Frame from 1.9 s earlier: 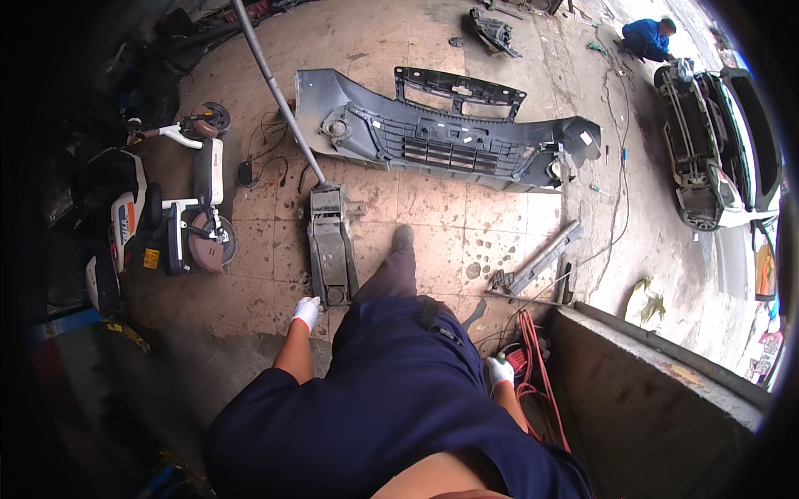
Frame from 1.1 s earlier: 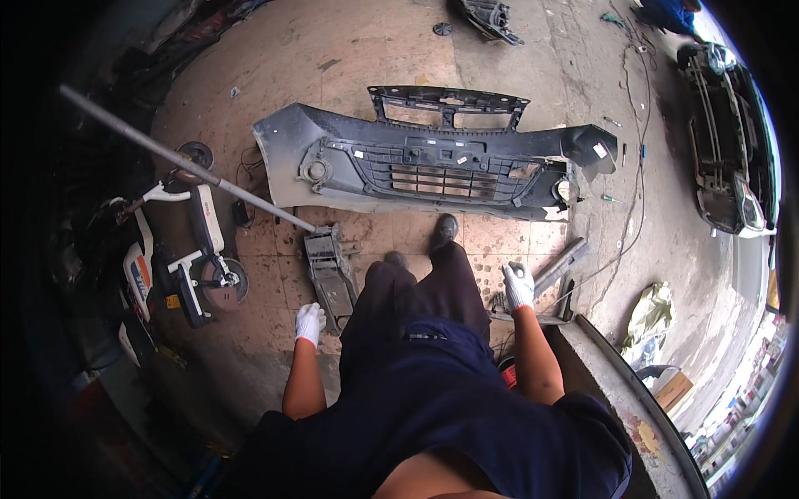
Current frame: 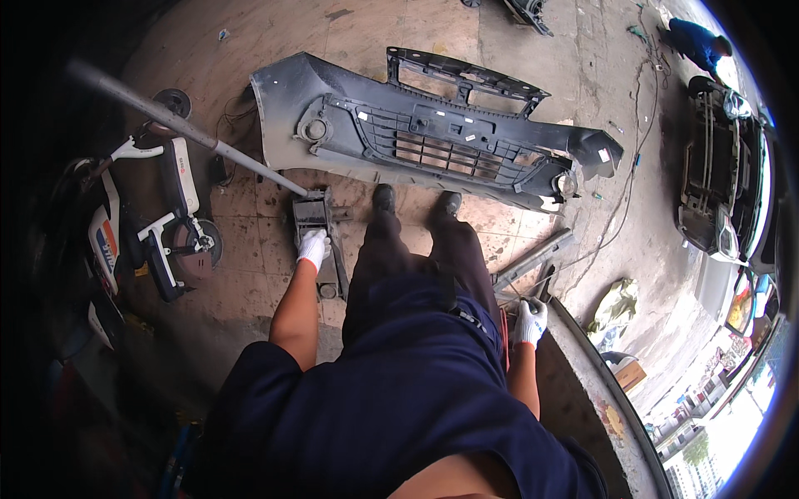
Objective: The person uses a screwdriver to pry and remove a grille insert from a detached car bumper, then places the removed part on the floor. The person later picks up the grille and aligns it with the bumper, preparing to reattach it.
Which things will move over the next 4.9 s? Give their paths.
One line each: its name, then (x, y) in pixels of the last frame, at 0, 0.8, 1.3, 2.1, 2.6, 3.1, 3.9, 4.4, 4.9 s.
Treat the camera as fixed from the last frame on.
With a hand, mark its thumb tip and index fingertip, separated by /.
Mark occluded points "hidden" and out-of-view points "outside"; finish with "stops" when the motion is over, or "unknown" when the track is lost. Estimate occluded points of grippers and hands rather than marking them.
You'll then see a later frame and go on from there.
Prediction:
green and yellow screwdriver: (527, 303) (533, 254) (528, 267) (408, 121) (407, 121) (407, 122) (400, 125) stops
left hand: (322, 229)/(324, 232) (316, 205)/(316, 207) (460, 176)/(454, 178) (362, 166)/(359, 155) (359, 124)/(357, 119) (356, 92)/(352, 89) (379, 99)/(373, 100) stops
right hand: (523, 302)/(529, 300) (538, 268)/(530, 256) (524, 276)/(523, 272) (411, 126)/(409, 119) (410, 125)/(410, 117) (411, 128)/(414, 123) (402, 128)/(400, 124) stops

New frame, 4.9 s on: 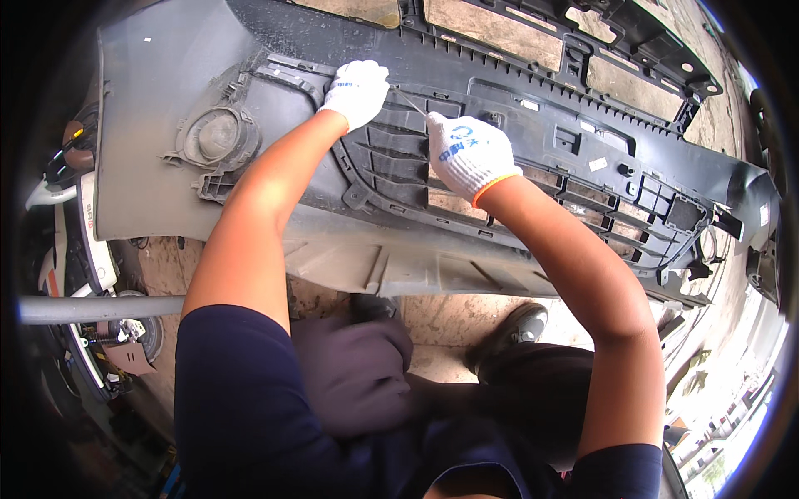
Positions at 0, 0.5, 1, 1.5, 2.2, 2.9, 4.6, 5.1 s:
green and yellow screwdriver: (428, 117) (425, 115) (423, 124) (432, 119) (435, 107) (441, 85) hidden (356, 52)
left hand: (386, 84)/(381, 77) (378, 87)/(377, 84) (382, 88)/(380, 86) (382, 90)/(383, 87) (380, 91)/(382, 88) (380, 91)/(381, 87) (378, 89)/(377, 80) (368, 61)/(358, 52)
right hand: (439, 133)/(442, 131) (435, 127)/(439, 134) (431, 131)/(430, 134) (449, 142)/(449, 132) (442, 110)/(440, 115) (461, 92)/(460, 94) (371, 58)/(379, 76) (701, 201)/(691, 207)

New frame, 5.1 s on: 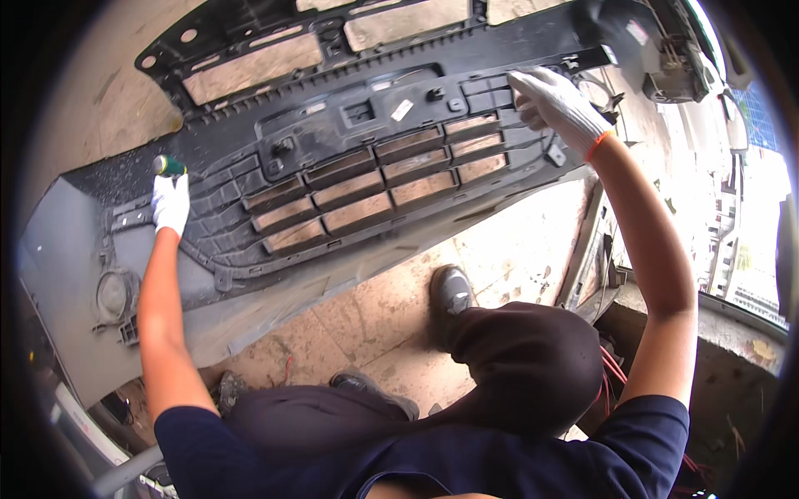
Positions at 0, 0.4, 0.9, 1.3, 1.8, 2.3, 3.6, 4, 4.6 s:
green and yellow screwdriver: (170, 168) (178, 164) (178, 164) (178, 164) (178, 164) (178, 164) (127, 249) (172, 156) (257, 261)
black plastic grille insert: (375, 168) (375, 168) (371, 155) (399, 141) (404, 132) (389, 136) (336, 170) (347, 166) (351, 173)
left hand: (182, 170)/(173, 166) (218, 278)/(215, 267) (316, 315)/(309, 306) (317, 289)/(300, 288) (324, 295)/(310, 292) (325, 289)/(320, 284) (372, 293)/(358, 285) (365, 291)/(349, 262) (233, 321)/(230, 327)
right hand: (512, 73)/(511, 87) (532, 128)/(540, 143) (540, 117)/(544, 126) (607, 99)/(599, 82) (718, 78)/(702, 37) (696, 82)/(689, 79) (136, 241)/(132, 227) (139, 126)/(158, 132) (266, 247)/(270, 239)

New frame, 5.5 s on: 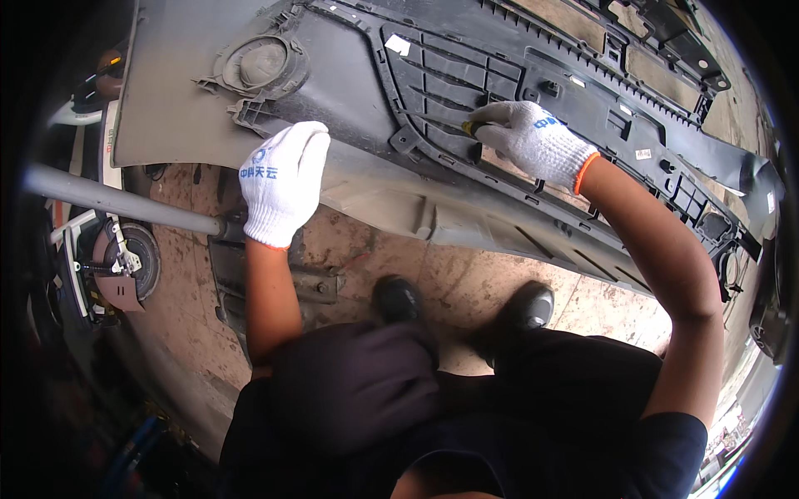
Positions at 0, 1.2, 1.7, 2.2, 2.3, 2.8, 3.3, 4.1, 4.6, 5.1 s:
green and yellow screwdriver: (468, 127) (488, 88) (484, 82) (487, 91) (484, 83) (480, 74) (482, 79) (479, 81) (478, 85) (463, 88)
left hand: (321, 136)/(317, 127) (332, 150)/(330, 137) (340, 164)/(338, 150) (334, 169)/(333, 166) (331, 168)/(329, 167) (334, 165)/(329, 167) stops
right hand: (483, 133)/(477, 128) (505, 82)/(494, 91) (495, 90)/(491, 87) (496, 88)/(500, 103) (493, 85)/(492, 88) (488, 79)/(493, 88) (491, 88)/(486, 88) (485, 82)/(490, 95) (488, 88)/(493, 105) (479, 101)/(484, 109)

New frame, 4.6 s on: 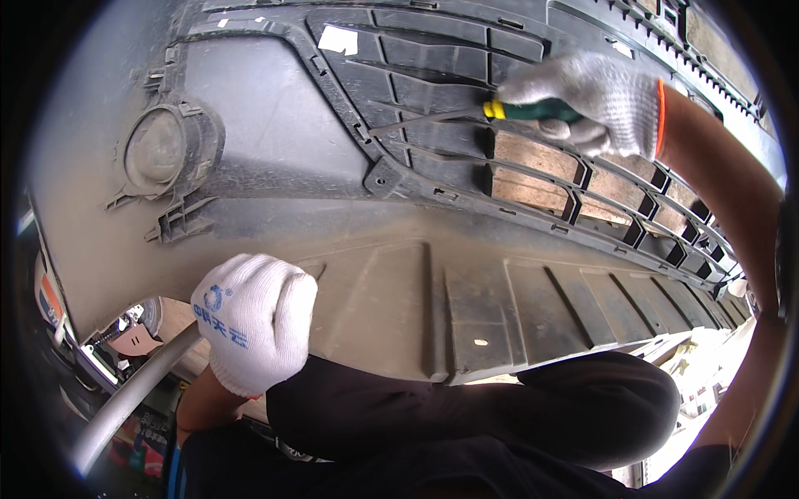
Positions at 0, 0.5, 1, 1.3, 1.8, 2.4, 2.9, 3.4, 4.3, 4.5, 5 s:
green and yellow screwdriver: (494, 110) (472, 133) (446, 126) (427, 138) (385, 168) hidden hidden hidden hidden (393, 264) (411, 283)
black plastic grille insert: (584, 160) (584, 160) (584, 160) (584, 160) (584, 160) (584, 160) (584, 160) (584, 160) (584, 160) (584, 160) (605, 121)
left hand: (296, 280)/(294, 282) (299, 281)/(295, 283) (301, 267)/(285, 288) (304, 263)/(286, 280) (353, 291)/(339, 297) (335, 246)/(321, 238) (332, 273)/(318, 274) (334, 256)/(319, 250) (393, 253)/(343, 179) (409, 294)/(370, 228) (428, 306)/(390, 250)
right hand: (506, 96)/(514, 116) (497, 134)/(502, 134) (490, 159)/(470, 141) (437, 170)/(437, 154) (323, 158)/(393, 127) (346, 157)/(395, 69) (393, 260)/(427, 195) (337, 231)/(353, 196) (305, 251)/(388, 108) (594, 221)/(603, 189) (587, 229)/(598, 207)

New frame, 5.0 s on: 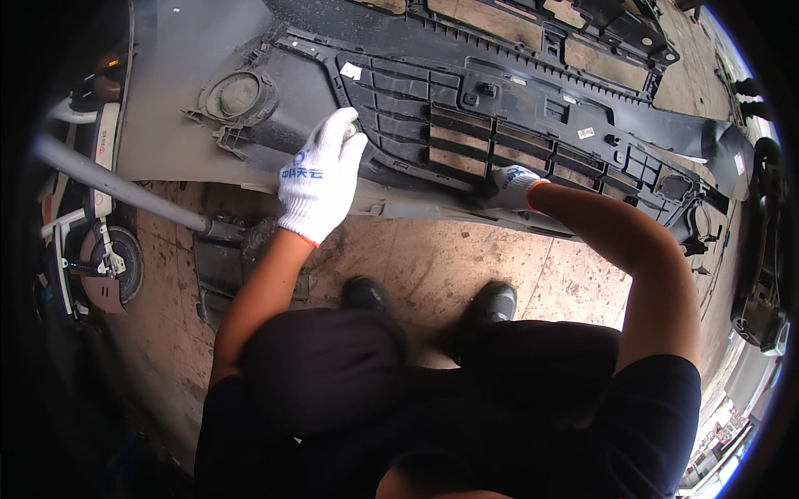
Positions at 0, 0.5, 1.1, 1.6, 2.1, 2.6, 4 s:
green and yellow screwdriver: (352, 128) (354, 139) (365, 134) (365, 138) (362, 139) (255, 83) (372, 132)
black plastic grille insert: (506, 140) (521, 132) (508, 136) (501, 129) (503, 130) (511, 129) (624, 44)
left hand: (357, 139)/(348, 113) (362, 149)/(351, 120) (371, 146)/(358, 123) (373, 149)/(362, 124) (368, 150)/(357, 121) (275, 110)/(246, 74) (379, 137)/(370, 114)
right hand: (490, 204)/(501, 194) (520, 204)/(529, 182) (475, 172)/(486, 156) (475, 200)/(486, 192) (490, 191)/(487, 184) (468, 177)/(466, 165) outside

